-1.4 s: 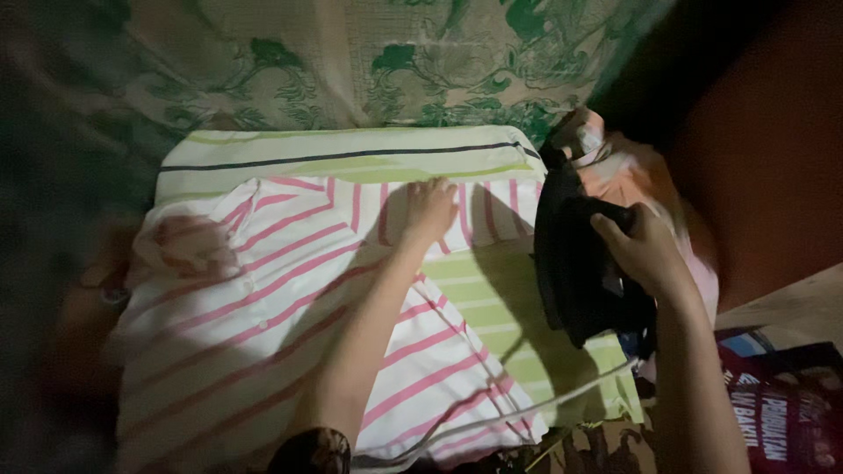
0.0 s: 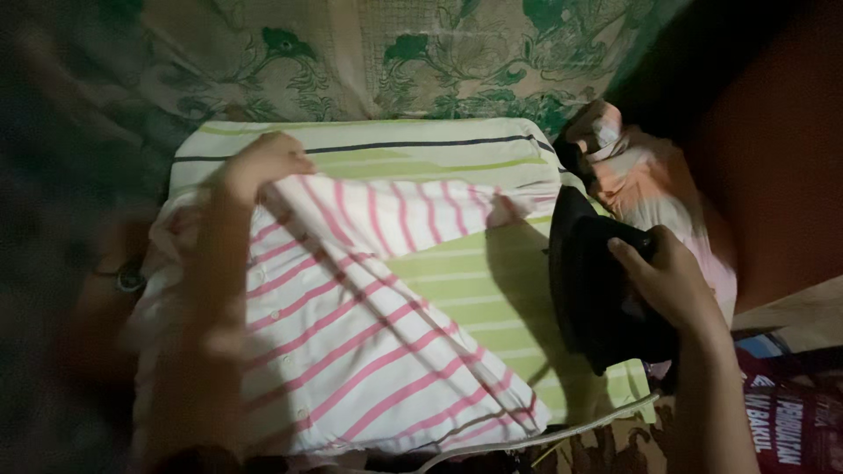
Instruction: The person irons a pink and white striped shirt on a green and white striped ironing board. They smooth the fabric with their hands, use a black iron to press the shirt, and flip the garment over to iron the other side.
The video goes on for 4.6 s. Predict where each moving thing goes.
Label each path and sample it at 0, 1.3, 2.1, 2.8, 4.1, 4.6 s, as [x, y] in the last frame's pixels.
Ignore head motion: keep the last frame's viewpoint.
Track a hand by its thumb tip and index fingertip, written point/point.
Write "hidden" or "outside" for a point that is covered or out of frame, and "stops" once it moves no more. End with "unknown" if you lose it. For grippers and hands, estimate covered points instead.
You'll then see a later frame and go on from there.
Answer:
black clothes iron: [603, 287] [611, 287] [614, 296] [616, 303] [500, 242] [496, 233]
pink and white striped shirt: [316, 323] [307, 302] [314, 308] [307, 313] [307, 321] [307, 321]
left hand: [315, 170]/[306, 169] [491, 182]/[483, 181] [523, 174]/[520, 163] [509, 202]/[511, 183] [423, 230]/[407, 197] [422, 229]/[405, 199]
right hand: [613, 243]/[638, 248] [608, 255]/[635, 255] [612, 267]/[646, 258] [616, 273]/[653, 260] [479, 195]/[503, 189] [474, 187]/[499, 178]

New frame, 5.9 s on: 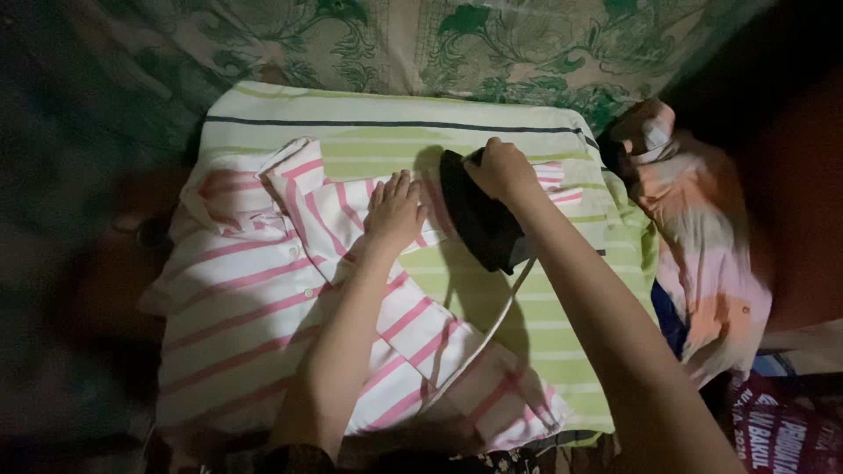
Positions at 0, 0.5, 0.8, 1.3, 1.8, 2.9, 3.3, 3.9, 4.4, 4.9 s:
black clothes iron: [483, 213] [483, 218] [482, 212] [510, 233] [527, 235] [536, 221] [555, 257] [604, 218] [631, 268] [642, 270]
pink and white striped shirt: [300, 300] [300, 300] [300, 300] [300, 300] [300, 300] [300, 300] [300, 300] [300, 300] [309, 285] [321, 273]
left hand: [424, 208]/[414, 181] [422, 205]/[410, 178] [420, 207]/[409, 181] [439, 213]/[422, 181] [441, 216]/[425, 181] [441, 219]/[427, 182] [440, 220]/[427, 182] [440, 219]/[428, 180] [513, 157]/[515, 157] [544, 168]/[535, 171]
right hand: [466, 164]/[493, 157] [465, 168]/[493, 164] [462, 164]/[491, 160] [492, 184]/[523, 176] [515, 185]/[547, 178] [531, 170]/[560, 174] [540, 203]/[574, 200] [590, 166]/[626, 157] [612, 214]/[645, 208] [631, 223]/[666, 209]

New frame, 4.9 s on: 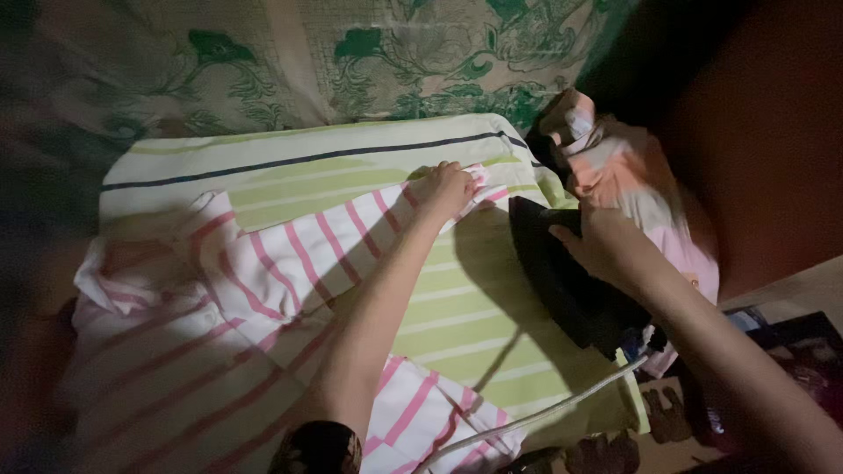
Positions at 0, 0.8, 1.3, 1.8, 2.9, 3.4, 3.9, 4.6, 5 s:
black clothes iron: [577, 276] [578, 283] [582, 287] [582, 289] [583, 292] [584, 295] [582, 294] [569, 282] [463, 238]
pink and white striped shirt: [244, 349] [240, 338] [242, 341] [237, 340] [240, 336] [236, 337] [237, 337] [221, 364] [219, 375]
left hand: [470, 185]/[463, 189] [489, 185]/[474, 173] [484, 183]/[483, 169] [464, 184]/[459, 176] [494, 194]/[496, 181] [465, 190]/[461, 177] [461, 151]/[454, 138] [459, 195]/[463, 183] [378, 246]/[358, 214]
right hand: [556, 232]/[587, 210] [560, 238]/[593, 225] [560, 241]/[595, 227] [561, 244]/[592, 232] [561, 248]/[593, 237] [564, 250]/[593, 239] [563, 251]/[592, 240] [552, 238]/[586, 223] [437, 190]/[468, 176]

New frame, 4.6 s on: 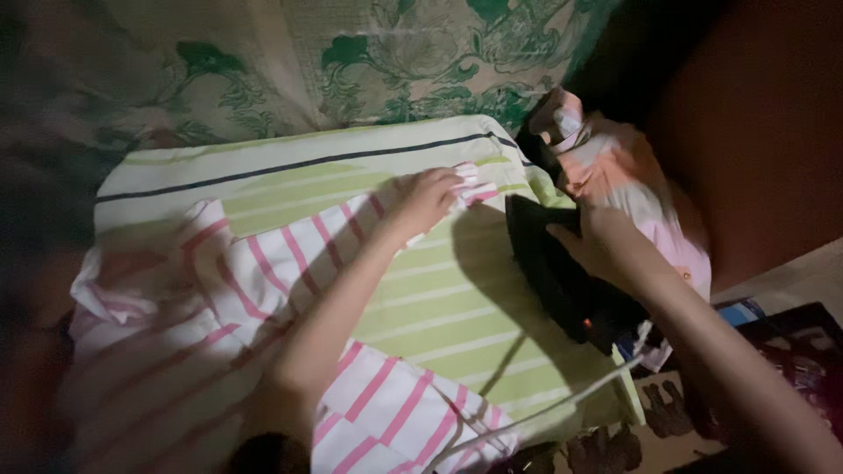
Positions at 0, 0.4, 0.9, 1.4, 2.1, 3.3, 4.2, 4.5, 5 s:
black clothes iron: [569, 273] [465, 233] [460, 219] [465, 221] [473, 252] [435, 212] [460, 260] [470, 259] [470, 300]
left hand: [461, 192]/[465, 180] [384, 243]/[364, 213] [384, 246]/[363, 217] [381, 244]/[362, 215] [382, 246]/[362, 216] [384, 245]/[362, 215] [375, 242]/[355, 215] [374, 243]/[354, 216] [355, 261]/[350, 267]
right hand: [550, 230]/[584, 214] [439, 187]/[468, 173] [438, 170]/[465, 161] [446, 176]/[475, 167] [449, 210]/[475, 195] [410, 171]/[435, 163] [432, 214]/[464, 203] [448, 214]/[477, 203] [445, 252]/[460, 260]

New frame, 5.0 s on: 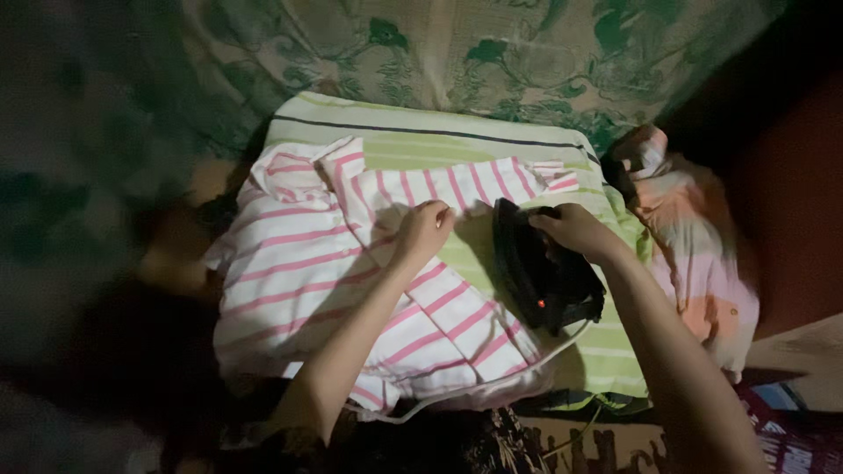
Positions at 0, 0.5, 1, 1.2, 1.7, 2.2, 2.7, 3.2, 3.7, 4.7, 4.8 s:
black clothes iron: [545, 267] [392, 282] [220, 349] [184, 351] [147, 287] [160, 258] [164, 257] [158, 257] [140, 253] stops
pink and white striped shirt: [349, 276] [349, 276] [349, 276] [349, 276] [349, 276] [349, 276] [349, 276] [349, 276] [349, 276] [354, 297] [357, 305]
left hand: [452, 211]/[444, 218] [369, 260]/[387, 275] [204, 347]/[233, 357] [195, 355]/[189, 371] [167, 292]/[158, 290] [179, 263]/[158, 264] [187, 261]/[159, 269] [185, 261]/[157, 267] [189, 202]/[181, 193] [316, 211]/[311, 208] [330, 237]/[336, 229]
right hand: [532, 222]/[541, 234] [399, 312]/[404, 277] [216, 418]/[215, 378] [217, 419]/[210, 380] [316, 324]/[322, 290] [315, 326]/[318, 291] [318, 323]/[320, 288] [318, 324]/[323, 289] [317, 325]/[319, 287] [321, 260]/[321, 245] [338, 234]/[333, 238]

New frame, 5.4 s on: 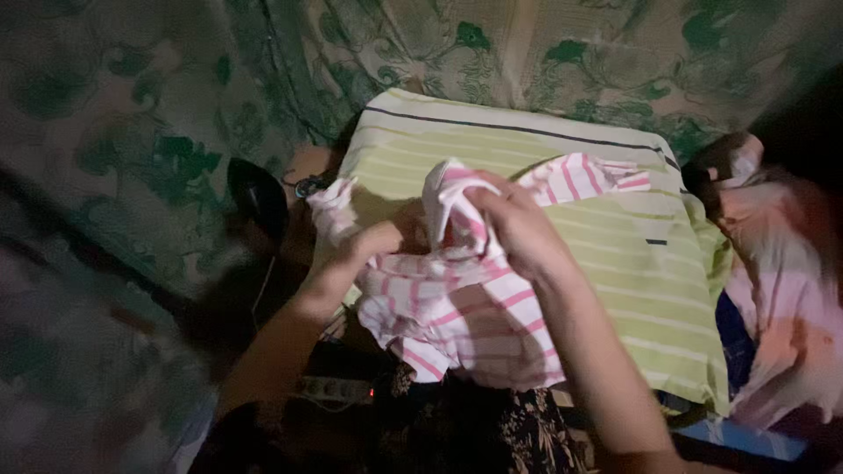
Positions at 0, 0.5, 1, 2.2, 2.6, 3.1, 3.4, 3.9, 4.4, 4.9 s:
pink and white striped shirt: [461, 283] [512, 265] [541, 238] [527, 252] [503, 242] [481, 236] [467, 257] [488, 267] [506, 238] [507, 242]
left hand: [436, 249]/[445, 224] [493, 266]/[496, 241] [519, 267]/[524, 244] [298, 103]/[301, 91] [251, 64]/[245, 62] [144, 36]/[161, 33] [129, 28]/[144, 31] [175, 40]/[170, 51] [393, 56]/[385, 67] [400, 55]/[392, 53]
right hand: [472, 190]/[453, 181] [585, 74]/[552, 80] [633, 66]/[608, 61] [790, 144]/[799, 110] [786, 146]/[800, 113] [771, 159]/[792, 124] [771, 169]/[791, 135] [779, 119]/[814, 84] [704, 90]/[719, 77] [707, 80]/[693, 82]

